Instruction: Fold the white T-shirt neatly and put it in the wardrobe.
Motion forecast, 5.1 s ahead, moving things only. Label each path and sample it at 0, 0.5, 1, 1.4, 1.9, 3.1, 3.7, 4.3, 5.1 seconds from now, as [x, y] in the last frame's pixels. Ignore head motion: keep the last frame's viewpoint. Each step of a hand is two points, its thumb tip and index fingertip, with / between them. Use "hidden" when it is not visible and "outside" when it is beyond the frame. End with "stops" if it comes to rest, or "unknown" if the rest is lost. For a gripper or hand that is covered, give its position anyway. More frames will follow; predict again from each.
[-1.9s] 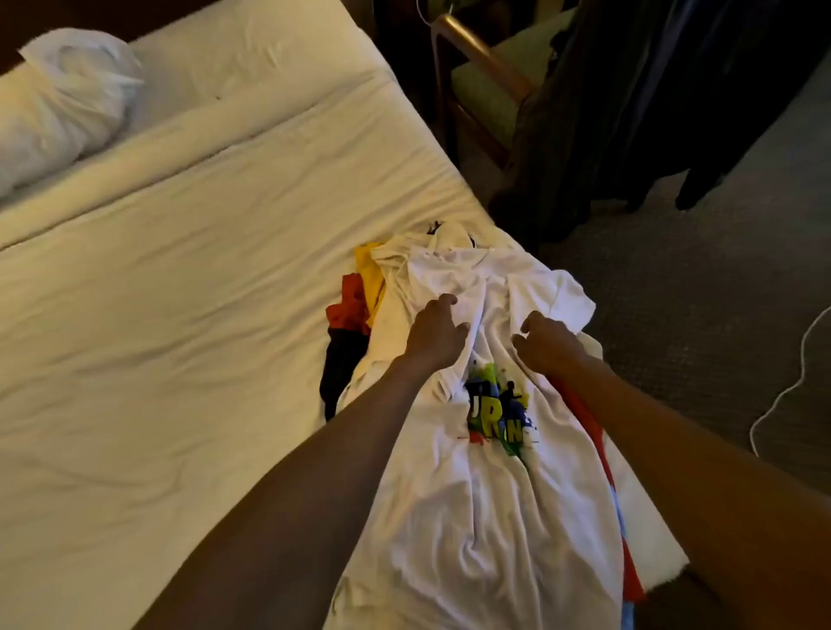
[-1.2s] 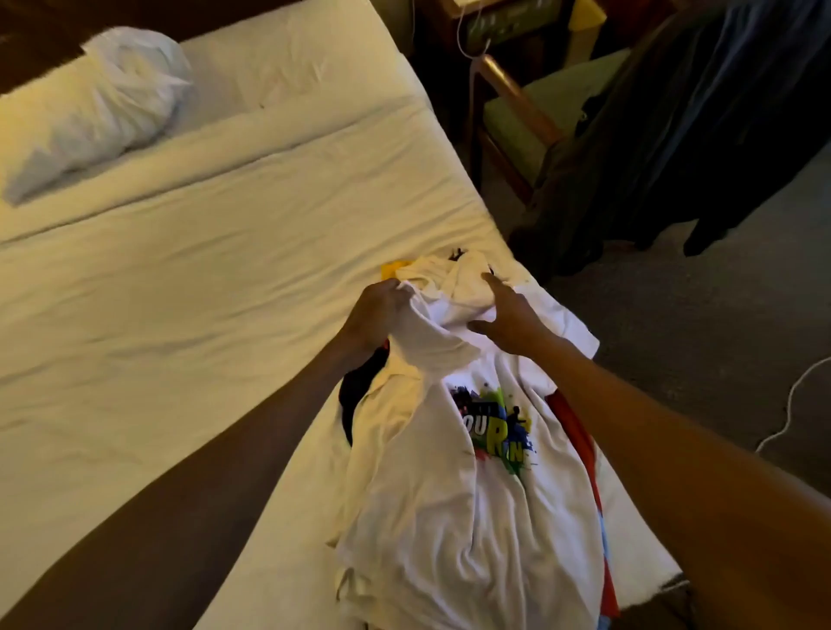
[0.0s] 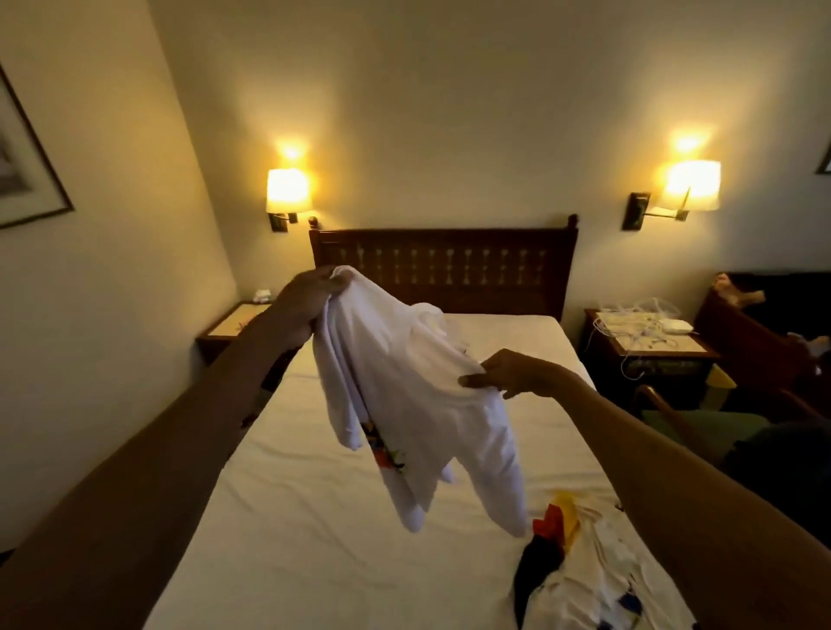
white T-shirt with colourful print: [409, 396] [271, 489] [261, 466] [279, 438] [283, 459] [97, 473] [217, 595] outside outside
left hand: [351, 274]/[356, 278] [206, 303]/[211, 312] [199, 314]/[207, 318] [180, 283]/[185, 292] [197, 350]/[202, 349] outside outside outside outside
right hand: [458, 380]/[480, 390] [357, 368]/[368, 360] [381, 349]/[398, 347] [380, 336]/[389, 349] [392, 331]/[411, 357] [203, 349]/[214, 363] [319, 513]/[328, 527] [414, 588]/[412, 583] outside

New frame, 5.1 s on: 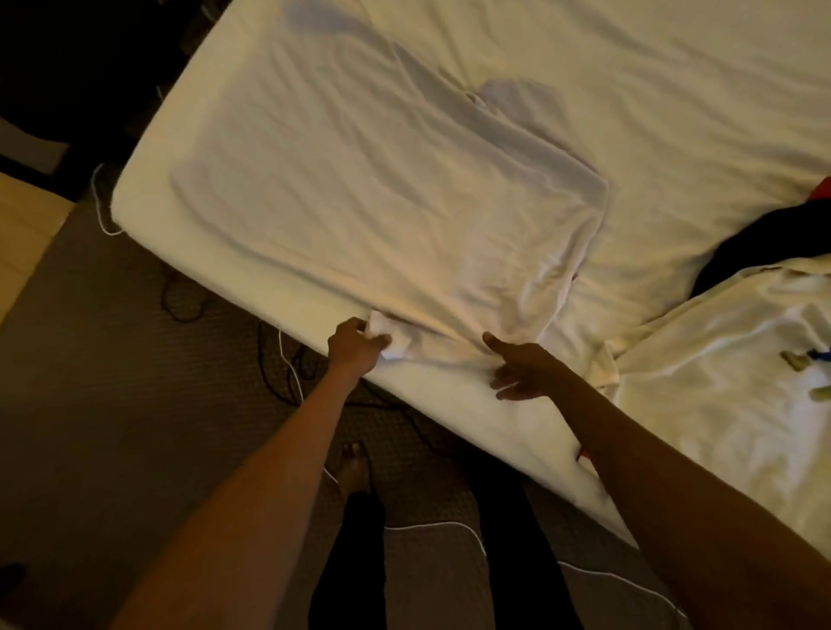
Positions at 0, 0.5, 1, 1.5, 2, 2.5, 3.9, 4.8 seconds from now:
white T-shirt with colourful print: [396, 195] [390, 206] [392, 210] [391, 203] [372, 201] [356, 200] [350, 198] [406, 167]
left hand: [391, 335]/[368, 329] [382, 396]/[371, 391] [378, 385]/[371, 381] [326, 360]/[311, 354] [191, 179]/[196, 194] [171, 192]/[167, 196] [282, 81]/[284, 74] [420, 61]/[413, 47]
right hand: [480, 335]/[499, 367] [458, 355]/[461, 371] [451, 382]/[456, 393] [454, 400]/[476, 398] [328, 285]/[320, 304] [321, 303]/[324, 314] [405, 130]/[410, 137] [563, 22]/[570, 30]

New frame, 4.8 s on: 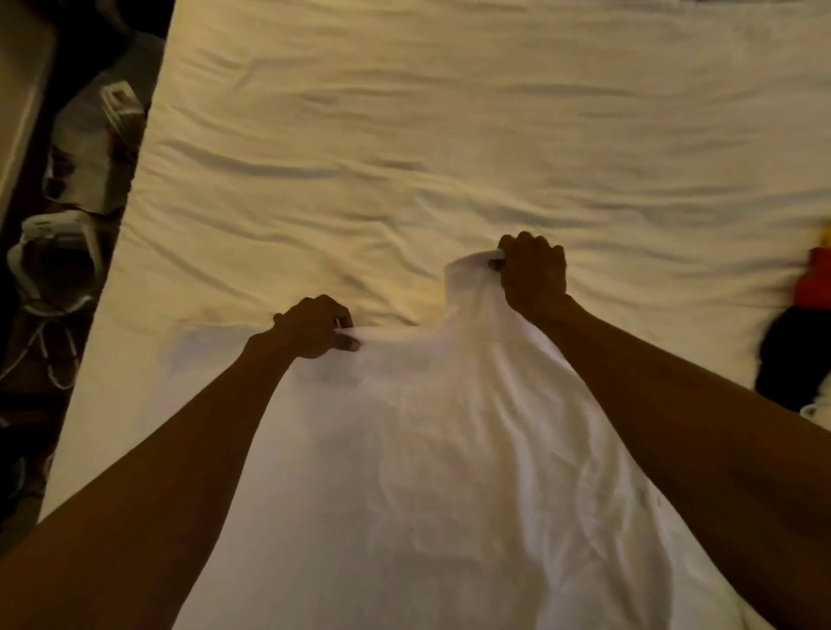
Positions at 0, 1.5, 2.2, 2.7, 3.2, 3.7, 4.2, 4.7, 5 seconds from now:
white T-shirt with colourful print: [415, 487] [410, 484] [442, 474] [441, 463] [398, 514] stops
left hand: [364, 350]/[347, 336] [375, 296]/[367, 285] [457, 260]/[449, 258] [465, 254]/[461, 248] [504, 363]/[500, 323] [516, 429]/[512, 383] [437, 479]/[428, 430] [307, 628]/[289, 573] outside
right hand: [502, 255]/[507, 252] [547, 287]/[567, 288] [548, 264]/[564, 260] [532, 232]/[546, 219] [557, 366]/[570, 335] [552, 441]/[571, 404] [560, 494]/[586, 459] outside/[537, 601] outside

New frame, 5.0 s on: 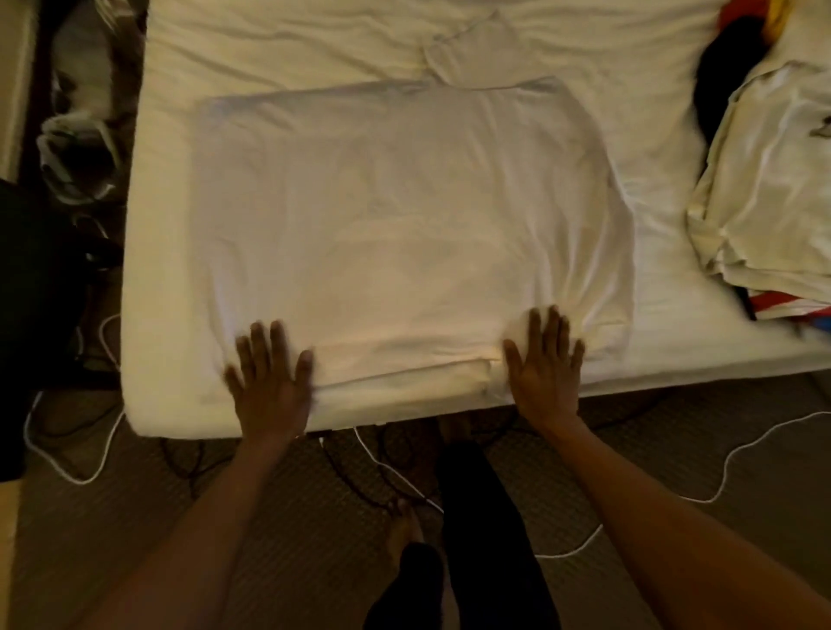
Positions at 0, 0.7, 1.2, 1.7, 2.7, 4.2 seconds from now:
white T-shirt with colourful print: [415, 227] [415, 227] [419, 226] [409, 226] [399, 191] [411, 162]
left hand: [306, 358]/[274, 327] [300, 349]/[312, 363] [279, 364]/[301, 365] [219, 368]/[227, 374] [162, 308]/[164, 310] [409, 197]/[409, 193]
right hand: [508, 348]/[538, 314] [582, 343]/[577, 379] [577, 375]/[566, 380] [579, 375]/[567, 383] [685, 269]/[672, 299] [614, 221]/[623, 224]

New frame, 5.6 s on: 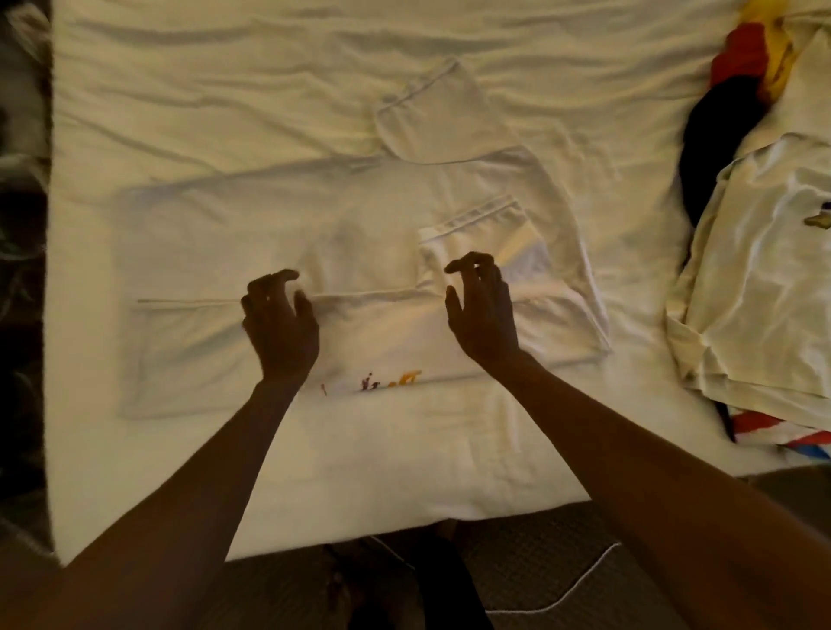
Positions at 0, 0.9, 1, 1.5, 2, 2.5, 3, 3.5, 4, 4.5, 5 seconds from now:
white T-shirt with colourful print: [357, 273] [334, 281] [333, 287] [329, 286] [347, 282] [356, 271] [356, 271] [356, 271] [356, 271] [356, 271] [380, 288]
left hand: [296, 296]/[293, 275] [142, 362]/[131, 383] [137, 371]/[103, 401] [129, 425]/[117, 430] [154, 349]/[151, 325] [201, 350]/[204, 318] [180, 358]/[157, 322] [401, 330]/[386, 293] [407, 330]/[393, 293] [481, 220]/[460, 181] [497, 224]/[486, 202]
right hand: [454, 293]/[451, 271] [215, 331]/[234, 292] [217, 327]/[236, 297] [206, 395]/[222, 354] [218, 387]/[236, 340] [227, 396]/[248, 347] [275, 364]/[282, 349] [430, 339]/[443, 299] [540, 317]/[553, 276] [518, 259]/[540, 234] [511, 240]/[530, 236]

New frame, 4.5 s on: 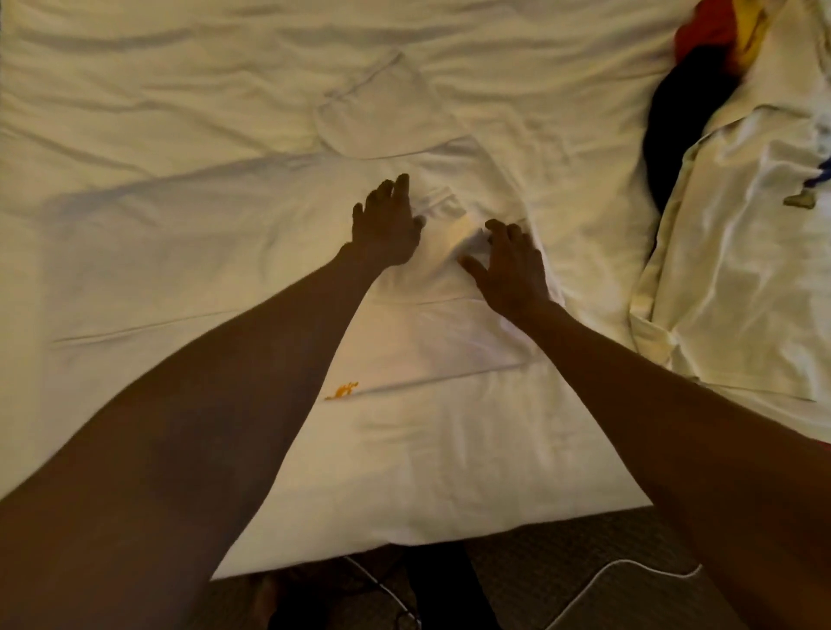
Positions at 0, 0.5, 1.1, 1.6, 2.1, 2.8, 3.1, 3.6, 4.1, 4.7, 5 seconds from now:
white T-shirt with colourful print: [299, 266] [324, 293] [293, 270] [295, 280] [285, 284] [292, 271] [298, 275] [304, 274] [297, 280] stops
left hand: [422, 215]/[400, 175] [440, 219]/[431, 196] [367, 322]/[372, 300] [314, 382]/[324, 385] [313, 348]/[336, 332] [324, 284]/[318, 261] [416, 318]/[408, 281] [333, 282]/[325, 281] [407, 327]/[400, 288] [289, 300]/[284, 272] [208, 225]/[207, 203]
right hand: [462, 255]/[488, 228] [455, 235]/[480, 232] [516, 310]/[511, 302] [507, 376]/[503, 371] [520, 364]/[513, 338] [521, 316]/[519, 309] [438, 319]/[441, 283] [445, 338]/[457, 295] [435, 331]/[445, 290] [433, 281]/[434, 268] [361, 194]/[357, 171]

